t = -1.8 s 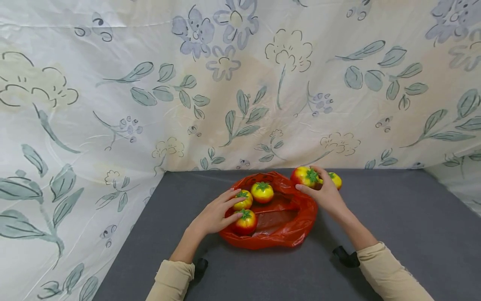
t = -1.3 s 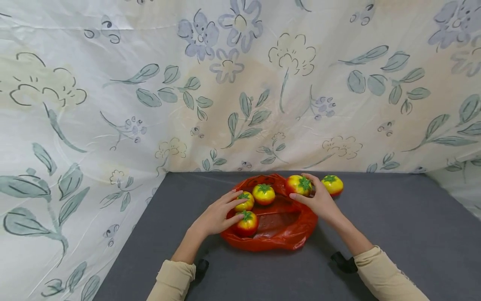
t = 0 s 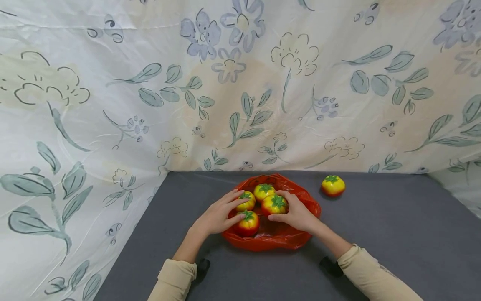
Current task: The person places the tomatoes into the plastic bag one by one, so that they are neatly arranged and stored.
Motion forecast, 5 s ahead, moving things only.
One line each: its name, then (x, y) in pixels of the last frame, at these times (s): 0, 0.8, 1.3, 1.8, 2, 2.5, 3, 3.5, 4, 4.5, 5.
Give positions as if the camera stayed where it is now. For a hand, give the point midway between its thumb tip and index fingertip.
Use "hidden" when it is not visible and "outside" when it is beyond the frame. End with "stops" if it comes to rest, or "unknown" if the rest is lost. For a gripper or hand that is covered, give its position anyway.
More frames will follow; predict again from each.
yellow-red tomato: (274, 207) (271, 216) stops
right hand: (274, 205) (270, 215) (271, 216) (274, 207) (277, 199) (289, 182) (302, 170) (319, 162) (330, 159) (339, 158) (344, 160)

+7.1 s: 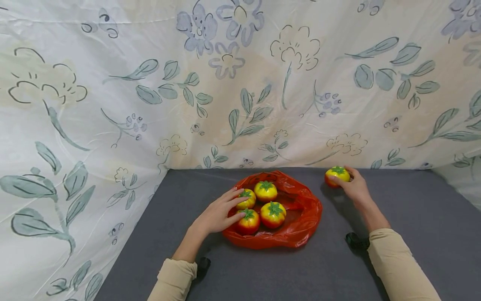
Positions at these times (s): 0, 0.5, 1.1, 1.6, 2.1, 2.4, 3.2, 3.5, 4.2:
yellow-red tomato: (337, 176) (338, 170) (330, 165) (321, 167) (310, 172) (307, 174) (292, 185) (289, 189) (287, 193)
right hand: (342, 170) (345, 163) (337, 159) (327, 161) (315, 165) (312, 167) (295, 179) (291, 182) (289, 187)

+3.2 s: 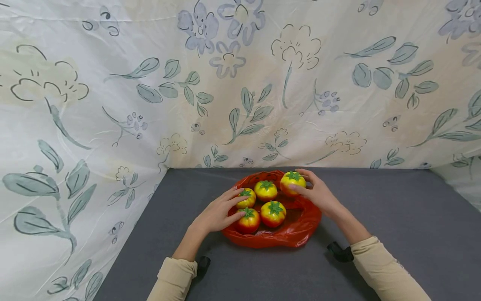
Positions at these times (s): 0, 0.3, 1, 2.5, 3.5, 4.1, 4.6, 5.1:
yellow-red tomato: (293, 184) (290, 187) (288, 192) (286, 197) stops
right hand: (296, 178) (291, 181) (289, 185) (286, 192) (285, 195) (285, 196) (284, 191) (283, 190)

